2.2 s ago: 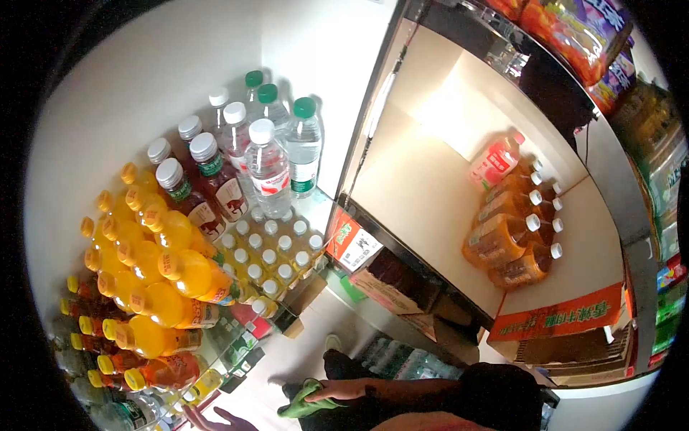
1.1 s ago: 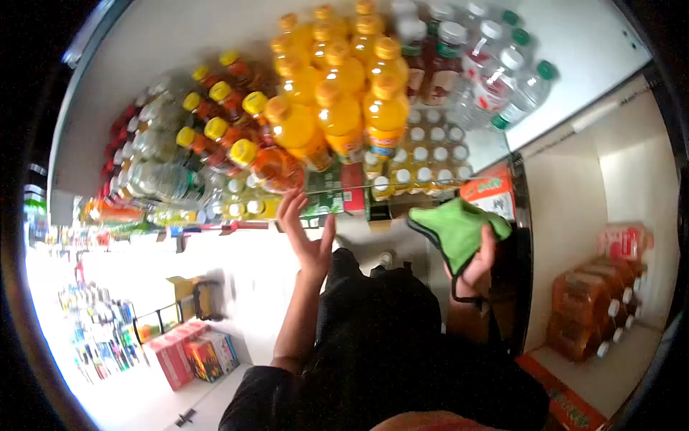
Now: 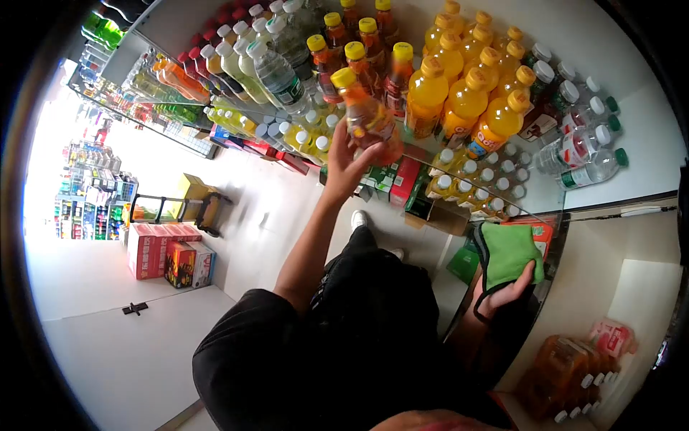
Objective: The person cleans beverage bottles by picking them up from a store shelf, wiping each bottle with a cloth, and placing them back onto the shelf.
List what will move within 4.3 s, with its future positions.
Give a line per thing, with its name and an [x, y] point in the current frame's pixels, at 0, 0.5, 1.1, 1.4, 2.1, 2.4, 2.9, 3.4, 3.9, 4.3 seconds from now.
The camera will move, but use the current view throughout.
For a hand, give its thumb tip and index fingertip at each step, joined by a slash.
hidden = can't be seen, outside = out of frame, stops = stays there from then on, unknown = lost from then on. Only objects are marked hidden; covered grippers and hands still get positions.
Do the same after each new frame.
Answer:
green cleaning cloth: [506, 254] [441, 237] [422, 256] [452, 233] [402, 237] [415, 223] [435, 228] [424, 232] [435, 239] [429, 243]
yellow-capped iced tea bottle: [368, 119] [423, 209] [407, 186] [431, 204] [372, 182] [390, 186] [390, 204] [391, 190] [401, 205] [402, 204]
left hand: [381, 147]/[361, 114] [415, 224]/[421, 177] [407, 212]/[393, 166] [429, 250]/[417, 194] [370, 196]/[361, 171] [392, 230]/[381, 183] [401, 237]/[389, 180] [387, 220]/[391, 192] [403, 220]/[398, 187] [398, 214]/[417, 202]
right hand: [534, 265]/[528, 243] [434, 249]/[454, 210] [406, 269]/[433, 242] [435, 241]/[467, 209] [382, 257]/[410, 223] [400, 235]/[427, 199] [421, 233]/[447, 199] [411, 244]/[440, 211] [424, 250]/[447, 217] [418, 253]/[440, 229]

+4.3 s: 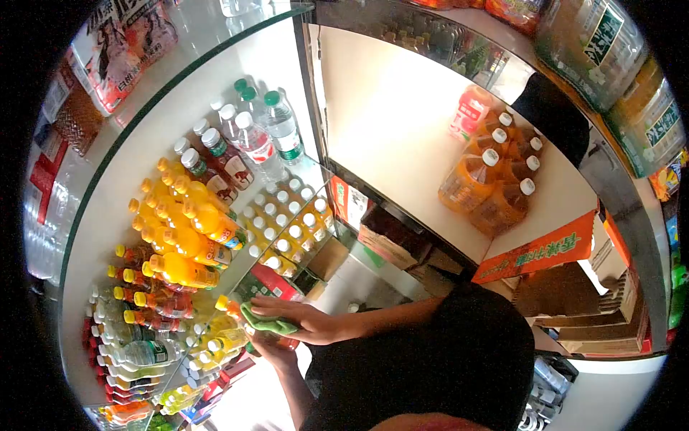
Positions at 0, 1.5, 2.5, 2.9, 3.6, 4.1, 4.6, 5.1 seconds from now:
green cleaning cloth: [269, 322] [247, 330] [220, 377] [217, 377] [264, 385] [252, 347] [260, 337] [253, 340]
yellow-capped iced tea bottle: [250, 322] [230, 373] [168, 425] [172, 416] [173, 414] [153, 384] [151, 355] [149, 369]
left hand: [252, 330]/[254, 309] [235, 348]/[227, 334] [185, 397]/[169, 379] [181, 390]/[176, 370] [204, 399]/[183, 368] [191, 364]/[161, 355] [179, 332]/[152, 337] [181, 341]/[147, 357]
right hand: [277, 331]/[257, 312] [251, 340]/[232, 318] [221, 386]/[208, 360] [210, 378]/[203, 359] [223, 359]/[216, 364] [248, 328]/[237, 331] [260, 316]/[248, 316] [254, 319]/[241, 320]

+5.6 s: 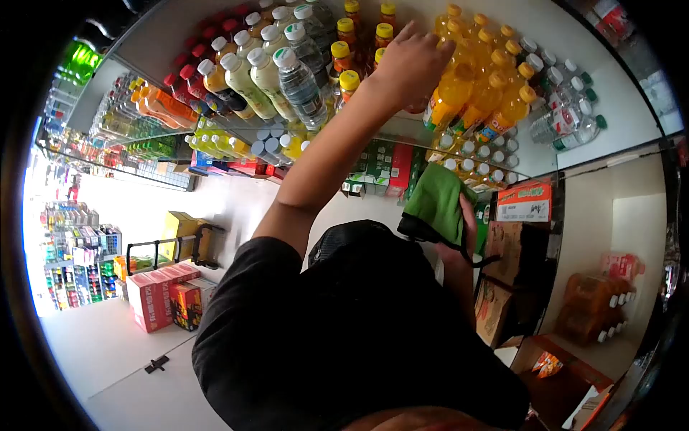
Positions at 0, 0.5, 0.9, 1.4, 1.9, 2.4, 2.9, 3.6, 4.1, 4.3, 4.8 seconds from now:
green cleaning cloth: [436, 207] [446, 211] [436, 208] [446, 237] [444, 190] [430, 197] [448, 214] [458, 208] [452, 200] [444, 208] [463, 196]
yellow-capped iced tea bottle: [418, 102] [420, 88] [418, 77] [426, 200] [408, 187] [410, 187] [391, 168] [407, 182] [403, 186] [393, 178] [412, 171]
left hand: [439, 63]/[449, 49] [427, 65]/[441, 50] [423, 61]/[428, 25] [435, 207]/[432, 158] [418, 191]/[411, 164] [412, 166]/[424, 153] [361, 128]/[400, 132] [412, 176]/[415, 145] [403, 156]/[416, 129] [390, 147]/[402, 127] [403, 156]/[409, 121]
right hand: [466, 196]/[449, 182] [475, 203]/[461, 187] [466, 200]/[449, 186] [444, 184]/[422, 177] [455, 191]/[432, 178] [423, 207]/[426, 173] [444, 209]/[439, 179] [453, 210]/[440, 176] [445, 198]/[423, 184] [436, 210]/[433, 184] [453, 198]/[447, 168]

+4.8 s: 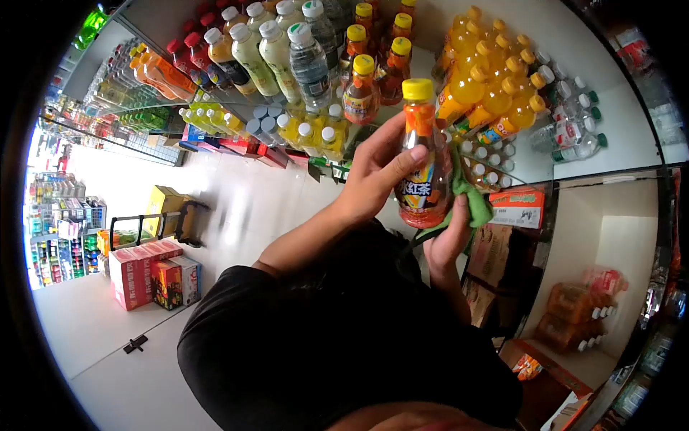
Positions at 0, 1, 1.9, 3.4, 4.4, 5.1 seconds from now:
green cleaning cloth: [467, 194] [430, 175] [407, 124] [411, 131] [423, 185] [431, 188]
yellow-capped iced tea bottle: [361, 93] [361, 93] [349, 91] stops
yellow-capped iced tea bottle: [422, 164] [417, 154] [395, 104] [387, 105] stops
left hand: [418, 147]/[426, 114] [414, 170]/[420, 131] [363, 110]/[331, 81] [363, 138]/[323, 107] [377, 131]/[326, 99] [378, 130]/[327, 100]
right hand: [458, 195]/[454, 164] [390, 186]/[411, 153] [377, 126]/[416, 99] [380, 137]/[408, 125] [405, 186]/[414, 180] [414, 188]/[423, 184]

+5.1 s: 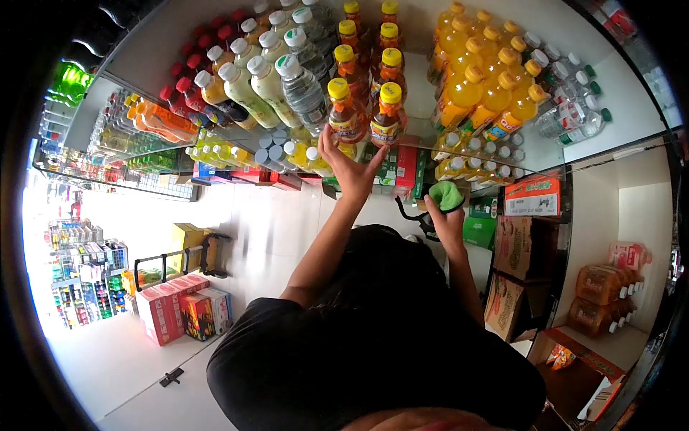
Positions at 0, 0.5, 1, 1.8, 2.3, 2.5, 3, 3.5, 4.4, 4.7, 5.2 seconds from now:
green cleaning cloth: [445, 196] [443, 193] [417, 148] [411, 137] [451, 207] [457, 208] [492, 214] [510, 203] [539, 213] [544, 216] [536, 199]
Qoo orange juice bottle: [459, 100] [459, 100] [459, 100] [459, 100] [459, 100] [459, 100] [460, 97] [460, 168] [515, 212] [517, 222] [527, 245]
left hand: [384, 148]/[328, 127] [382, 146]/[327, 126] [355, 141]/[324, 126] [355, 141]/[327, 124] [365, 180]/[358, 169] [400, 195]/[400, 183] [462, 127]/[446, 94] [452, 191]/[455, 160] [502, 251]/[498, 195] [492, 236]/[512, 208] [506, 264]/[515, 225]
right hand: [428, 199]/[437, 193] [426, 196]/[434, 190] [399, 151]/[419, 127] [386, 141]/[411, 113] [445, 203]/[450, 195] [457, 212]/[452, 205] [493, 218]/[496, 207] [517, 209]/[514, 199] [526, 229]/[528, 200] [540, 231]/[533, 209] [550, 231]/[538, 212]

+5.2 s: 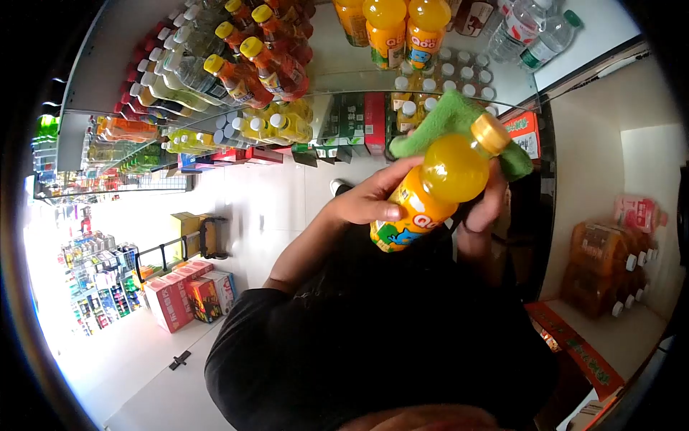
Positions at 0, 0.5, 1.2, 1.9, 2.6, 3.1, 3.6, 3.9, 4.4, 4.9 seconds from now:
green cleaning cloth: [458, 121] [456, 110] [477, 149] [393, 171] [414, 163] [426, 189] [467, 150] [471, 159] [470, 159] [465, 159]
Qoo orange juice bottle: [436, 185] [440, 176] [432, 144] [378, 89] [365, 106] [420, 137] [327, 50] [337, 37] [339, 25] [340, 31]
left hand: [398, 213]/[431, 160] [399, 161]/[441, 190] [403, 148]/[417, 142] [379, 134]/[378, 107] [383, 157]/[327, 108] [422, 174]/[390, 125] [357, 83]/[309, 56] [362, 62]/[326, 34] [362, 48]/[328, 20] outside
right hand: [490, 166]/[465, 139] [498, 144]/[467, 125] [464, 149]/[463, 135] [392, 197]/[392, 152] [432, 155]/[404, 137] [440, 152]/[410, 141] [496, 149]/[478, 128] [500, 158]/[484, 134] [497, 159]/[483, 139] [494, 157]/[479, 136]

